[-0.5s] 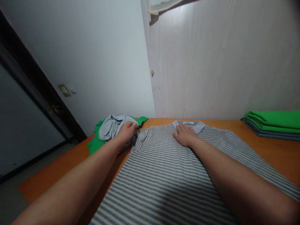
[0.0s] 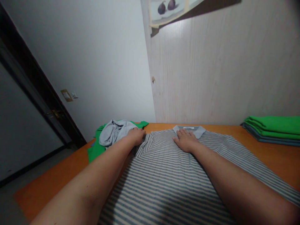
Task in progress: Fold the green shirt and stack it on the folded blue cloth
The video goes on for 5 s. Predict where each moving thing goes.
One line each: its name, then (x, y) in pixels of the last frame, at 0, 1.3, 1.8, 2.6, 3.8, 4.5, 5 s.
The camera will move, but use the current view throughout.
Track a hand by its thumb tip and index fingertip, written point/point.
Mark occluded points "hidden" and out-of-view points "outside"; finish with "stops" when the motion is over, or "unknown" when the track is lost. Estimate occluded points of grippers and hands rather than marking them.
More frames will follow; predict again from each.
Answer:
grey striped polo shirt: (182, 171) (182, 172) (184, 172) (191, 184) stops
left hand: (142, 139)/(145, 138) (155, 123)/(152, 126) (148, 135)/(148, 137) (173, 150)/(170, 142) (162, 154)/(158, 147) (164, 164)/(158, 151) (165, 163)/(159, 151)

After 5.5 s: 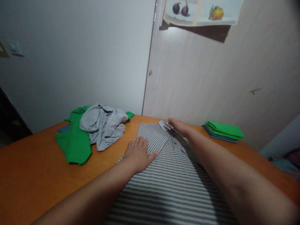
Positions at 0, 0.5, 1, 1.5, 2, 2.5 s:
left hand: (158, 153)/(147, 141) (157, 152)/(146, 139) (156, 154)/(152, 143) stops
right hand: (169, 117)/(166, 122) (208, 130)/(200, 133) unknown

